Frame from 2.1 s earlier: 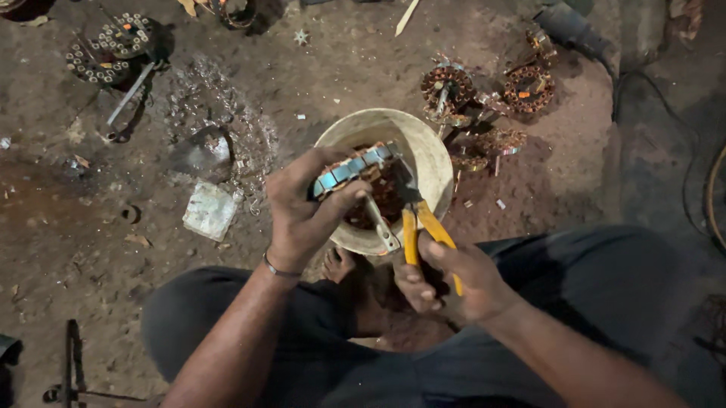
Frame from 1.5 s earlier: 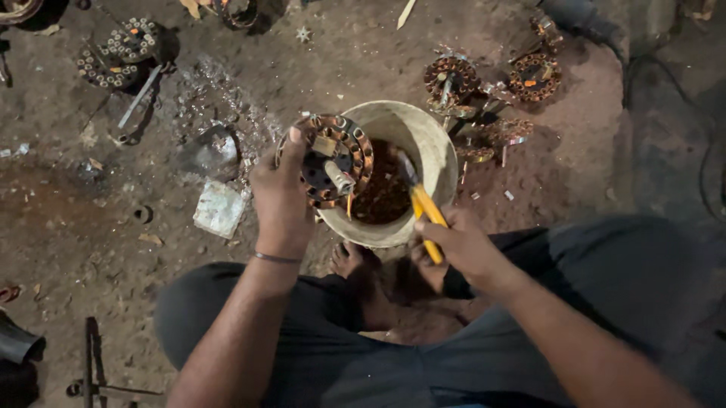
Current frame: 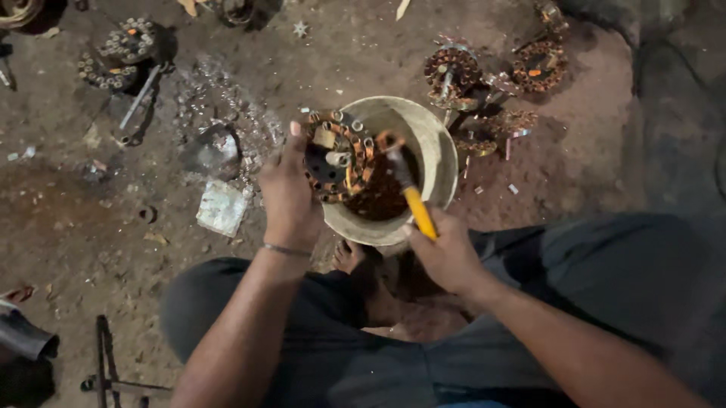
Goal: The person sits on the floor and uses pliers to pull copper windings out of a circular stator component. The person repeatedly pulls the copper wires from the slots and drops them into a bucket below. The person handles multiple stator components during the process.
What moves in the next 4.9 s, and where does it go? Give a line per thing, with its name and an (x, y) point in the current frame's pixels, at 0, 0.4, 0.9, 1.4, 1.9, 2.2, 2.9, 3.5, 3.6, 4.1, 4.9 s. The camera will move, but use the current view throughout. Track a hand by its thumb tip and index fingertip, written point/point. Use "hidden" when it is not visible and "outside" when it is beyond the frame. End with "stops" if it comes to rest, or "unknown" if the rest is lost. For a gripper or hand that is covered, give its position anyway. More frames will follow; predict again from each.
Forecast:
round stator with copper windings and shaft: (331, 156) (326, 147) (335, 151) (348, 163) (332, 150) (333, 154) (359, 159) (353, 169) (353, 173) (371, 189) (331, 168)
yellow-handled pliers: (414, 199) (404, 209) (410, 214) (398, 200) (407, 209) (400, 210) (410, 193) (409, 197) (408, 197) (445, 169) (413, 191)
left hand: (292, 125)/(312, 130) (302, 133)/(307, 128) (304, 155)/(312, 126) (327, 159)/(325, 147) (296, 135)/(311, 131) (297, 154)/(310, 130) (336, 142)/(347, 148) (309, 140)/(347, 135) (314, 144)/(350, 136) (329, 150)/(352, 151) (308, 144)/(315, 140)
right hand: (410, 226)/(412, 221) (425, 248)/(391, 229) (441, 236)/(407, 242) (398, 223)/(408, 215) (419, 241)/(392, 228) (427, 241)/(390, 233) (399, 220)/(403, 206) (432, 223)/(411, 238) (440, 226)/(420, 239) (429, 186)/(434, 180) (419, 227)/(410, 211)

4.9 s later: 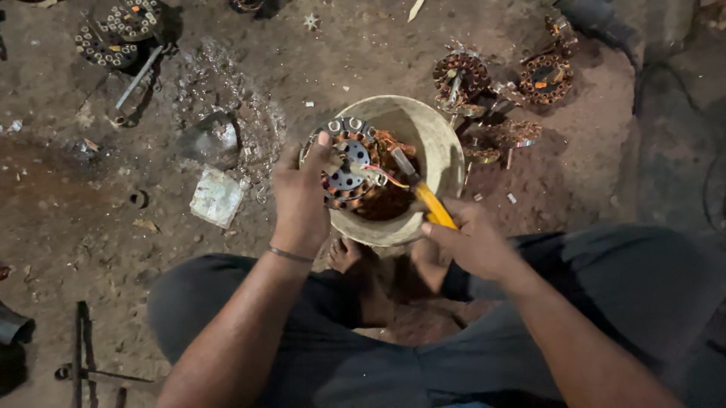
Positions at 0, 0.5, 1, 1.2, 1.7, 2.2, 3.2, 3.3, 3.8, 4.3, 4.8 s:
round stator with copper windings and shaft: (344, 163) (340, 159) (344, 159) (349, 157) (355, 165) (341, 164) (344, 164) (346, 162) (335, 151) (341, 149) (368, 149)
yellow-handled pliers: (422, 192) (411, 210) (425, 206) (412, 191) (436, 172) (419, 199) (418, 192) (427, 190) (413, 211) (413, 218) (422, 197)
left hand: (324, 136)/(329, 134) (323, 139)/(321, 129) (327, 146)/(325, 141) (334, 139)/(338, 138) (329, 131)/(338, 145) (319, 133)/(323, 142) (313, 133)/(327, 134) (313, 131)/(323, 131) (308, 132)/(314, 134) (306, 149)/(310, 143) (345, 140)/(344, 133)
right hand: (427, 228)/(417, 212) (429, 237)/(401, 230) (434, 223)/(425, 245) (406, 218)/(404, 205) (424, 201)/(426, 198) (417, 220)/(411, 222) (417, 216)/(423, 212) (420, 218)/(421, 222) (432, 238)/(402, 233) (448, 219)/(417, 245) (418, 225)/(409, 236)

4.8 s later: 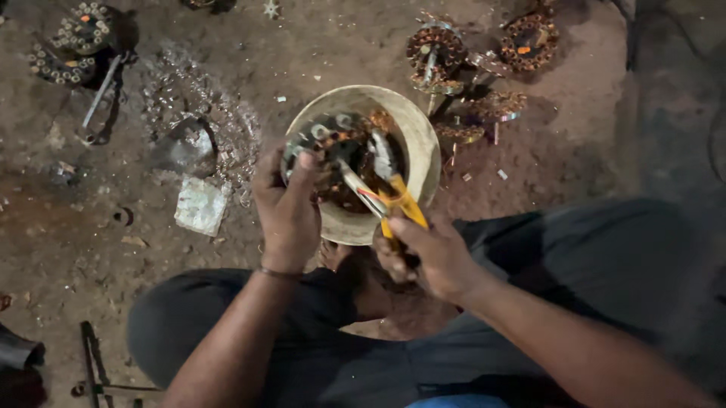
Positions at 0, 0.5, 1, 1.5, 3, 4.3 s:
round stator with copper windings and shaft: (329, 153) (306, 161) (304, 159) (306, 158) (364, 187) (311, 161)
yellow-handled pliers: (396, 193) (398, 189) (383, 211) (389, 222) (418, 172) (387, 196)
left hand: (302, 147)/(303, 139) (270, 140)/(281, 146) (271, 150)/(275, 152) (270, 163)/(278, 139) (360, 179)/(354, 159) (302, 147)/(293, 136)
right hand: (394, 223)/(387, 234) (394, 217)/(387, 218) (410, 249)/(366, 237) (417, 236)/(397, 258) (408, 203)/(406, 195) (388, 235)/(378, 223)

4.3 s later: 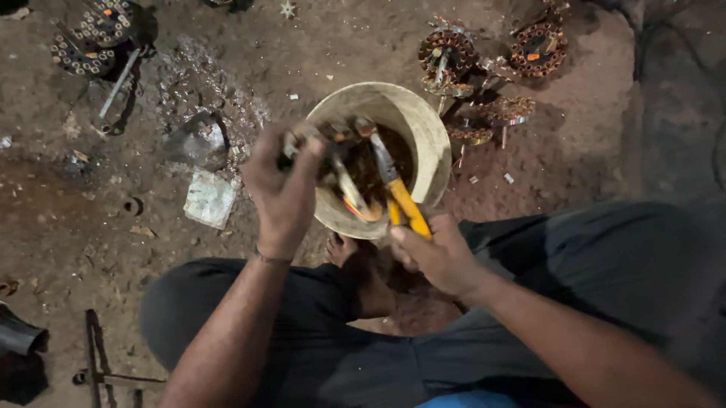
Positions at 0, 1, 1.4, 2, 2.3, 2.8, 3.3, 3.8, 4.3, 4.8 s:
yellow-handled pliers: (396, 190) (392, 203) (397, 207) (403, 207) (393, 196) (400, 195) (392, 202) (391, 209) (403, 211) (398, 191)
left hand: (315, 137)/(306, 126) (292, 143)/(293, 132) (296, 154)/(289, 141) (288, 156)/(286, 142) (304, 135)/(318, 129) (291, 143)/(285, 131) (296, 141)/(291, 128) (293, 154)/(288, 131) (308, 162)/(299, 136) (284, 133)/(307, 130)
right hand: (396, 230)/(386, 218) (419, 237)/(378, 223) (439, 239)/(388, 234) (436, 223)/(421, 246) (391, 229)/(398, 213) (403, 225)/(388, 213) (419, 235)/(378, 223) (426, 238)/(384, 237) (431, 228)/(416, 248) (397, 213)/(404, 210)

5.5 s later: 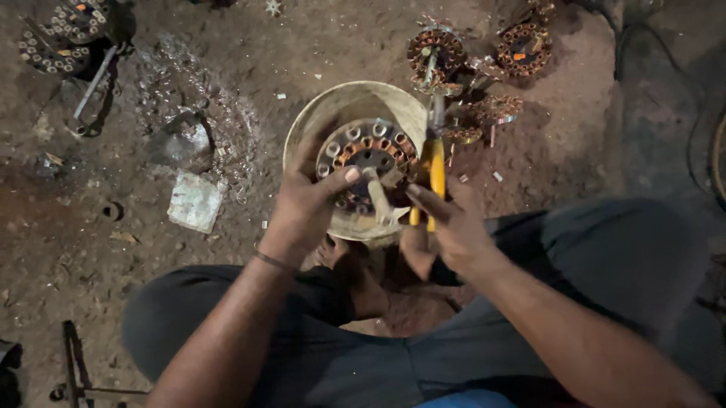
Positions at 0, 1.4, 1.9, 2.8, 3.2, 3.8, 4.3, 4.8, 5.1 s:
round stator with copper windings and shaft: (368, 165) (324, 164) (314, 157) (314, 150) (322, 149) (305, 158) (308, 152) (318, 149) (326, 135)
yellow-handled pliers: (434, 168) (380, 203) (396, 193) (389, 206) (388, 196) (398, 190) (387, 206) (396, 209) (395, 194)
left hand: (356, 171)/(345, 124) (300, 136)/(300, 133) (294, 138)/(288, 136) (309, 158)/(299, 144) (302, 138)/(299, 135) (291, 136)/(285, 126) (292, 139)/(285, 130) (305, 158)/(293, 141) (301, 127)/(299, 116)
right hand: (418, 191)/(413, 184) (380, 230)/(384, 210) (402, 229)/(381, 216) (427, 225)/(383, 233) (389, 231)/(383, 234) (401, 217)/(388, 214) (405, 236)/(370, 219) (432, 226)/(398, 236) (386, 231)/(377, 225)

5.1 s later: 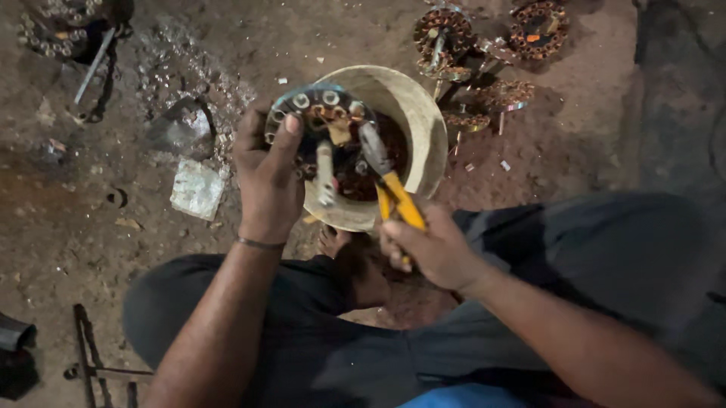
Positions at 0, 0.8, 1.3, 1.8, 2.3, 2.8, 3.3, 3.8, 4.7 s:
round stator with copper windings and shaft: (320, 128) (292, 138) (367, 149) (367, 165) (357, 210) (297, 127) (307, 104) (316, 99) (339, 121)
yellow-handled pliers: (392, 187) (385, 197) (419, 166) (427, 150) (438, 158) (412, 182) (374, 168) (381, 160) (386, 158)
left hand: (294, 121)/(293, 109) (266, 118)/(268, 116) (337, 145)/(338, 127) (332, 152)/(344, 124) (346, 217)/(346, 160) (284, 126)/(275, 101) (295, 108)/(277, 78) (302, 109)/(287, 87) (305, 90)/(315, 90)
right hand: (384, 225)/(376, 219) (400, 231)/(381, 219) (405, 185)/(402, 186) (409, 175)/(403, 160) (415, 205)/(415, 175) (424, 229)/(394, 177) (406, 201)/(383, 173) (408, 176)/(390, 189) (384, 185)/(393, 175)

